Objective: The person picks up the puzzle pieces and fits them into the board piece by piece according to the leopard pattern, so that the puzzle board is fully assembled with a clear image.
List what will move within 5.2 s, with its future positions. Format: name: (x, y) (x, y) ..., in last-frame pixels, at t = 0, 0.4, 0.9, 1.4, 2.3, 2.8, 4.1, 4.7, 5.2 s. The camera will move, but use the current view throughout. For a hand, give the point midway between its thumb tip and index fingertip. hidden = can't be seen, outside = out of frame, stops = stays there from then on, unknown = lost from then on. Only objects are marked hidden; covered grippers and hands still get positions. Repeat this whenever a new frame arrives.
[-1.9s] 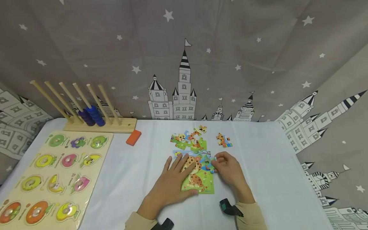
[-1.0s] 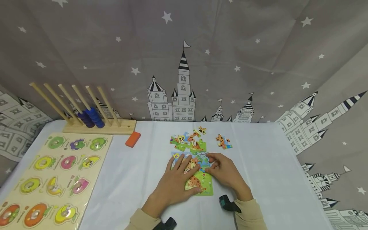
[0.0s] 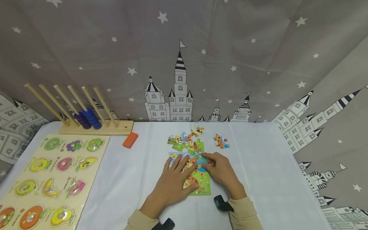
leopard forehead puzzle piece: (218, 140) (218, 140) (217, 139) (208, 144) (193, 158) stops
blue and green puzzle piece with orange patch: (225, 144) (225, 144) (225, 144) (225, 144) (225, 144) (225, 144) (225, 143) (204, 167) (200, 171)
right hand: (194, 159) (196, 157) (213, 140) (207, 144) (189, 159) (190, 160) (222, 145) (203, 162) (196, 167)

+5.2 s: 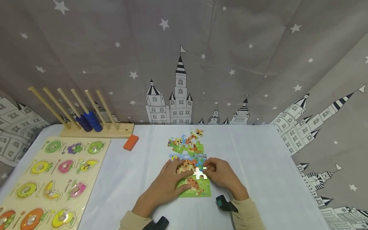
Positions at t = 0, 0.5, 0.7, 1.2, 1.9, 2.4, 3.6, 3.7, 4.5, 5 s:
green leopard tail puzzle piece: (199, 148) (199, 148) (199, 148) (199, 148) (198, 147) (202, 151) (203, 185) stops
right hand: (197, 169) (195, 169) (195, 170) (197, 168) (191, 147) (199, 150) (194, 180) (193, 179) (193, 180) (193, 158)

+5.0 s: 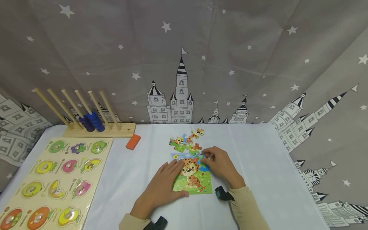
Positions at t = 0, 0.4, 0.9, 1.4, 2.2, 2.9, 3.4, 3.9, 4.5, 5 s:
leopard paws puzzle piece: (194, 148) (194, 149) (193, 166) (192, 183) stops
right hand: (194, 157) (188, 147) (188, 162) (186, 179) (187, 182) (189, 181) (190, 181) (190, 181) (194, 134) (192, 133)

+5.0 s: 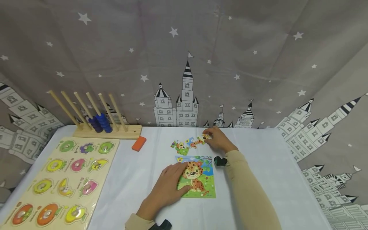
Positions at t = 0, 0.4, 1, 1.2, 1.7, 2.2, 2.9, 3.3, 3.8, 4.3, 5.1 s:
leopard face puzzle piece: (205, 138) (206, 150) (192, 169) (192, 171) stops
sun and leopard ear puzzle piece: (192, 143) (192, 143) (192, 143) (192, 143) (192, 143) (192, 143) (192, 143) (193, 142) (187, 162) (184, 164) (183, 163)
right hand: (196, 136) (200, 142) (186, 168) (185, 168) (185, 175) (185, 176) (189, 148) (184, 141) (184, 156) (179, 160) (179, 160)

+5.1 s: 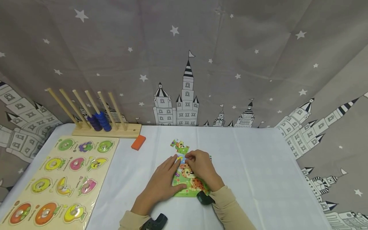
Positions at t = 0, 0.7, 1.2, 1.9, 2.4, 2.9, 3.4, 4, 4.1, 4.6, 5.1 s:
leopard cheek and flower puzzle piece: (178, 144) (178, 144) (178, 144) (189, 156) (183, 173) stops
right hand: (179, 159) (178, 162) (175, 145) (185, 152) (178, 172) (178, 172) (178, 175) (178, 174) (178, 175) (177, 174) (177, 149)

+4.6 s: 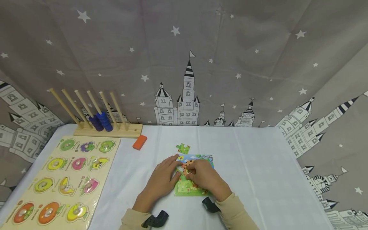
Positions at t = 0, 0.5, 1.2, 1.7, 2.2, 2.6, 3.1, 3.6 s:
green grass puzzle piece: (183, 148) (183, 148) (181, 148) (182, 149) (188, 147) (190, 155) (186, 181) (184, 185)
left hand: (175, 168) (179, 176) (178, 179) (178, 179) unknown
right hand: (178, 173) (178, 149) (173, 147) (178, 149) (181, 143) (184, 152) (180, 179) (179, 182)

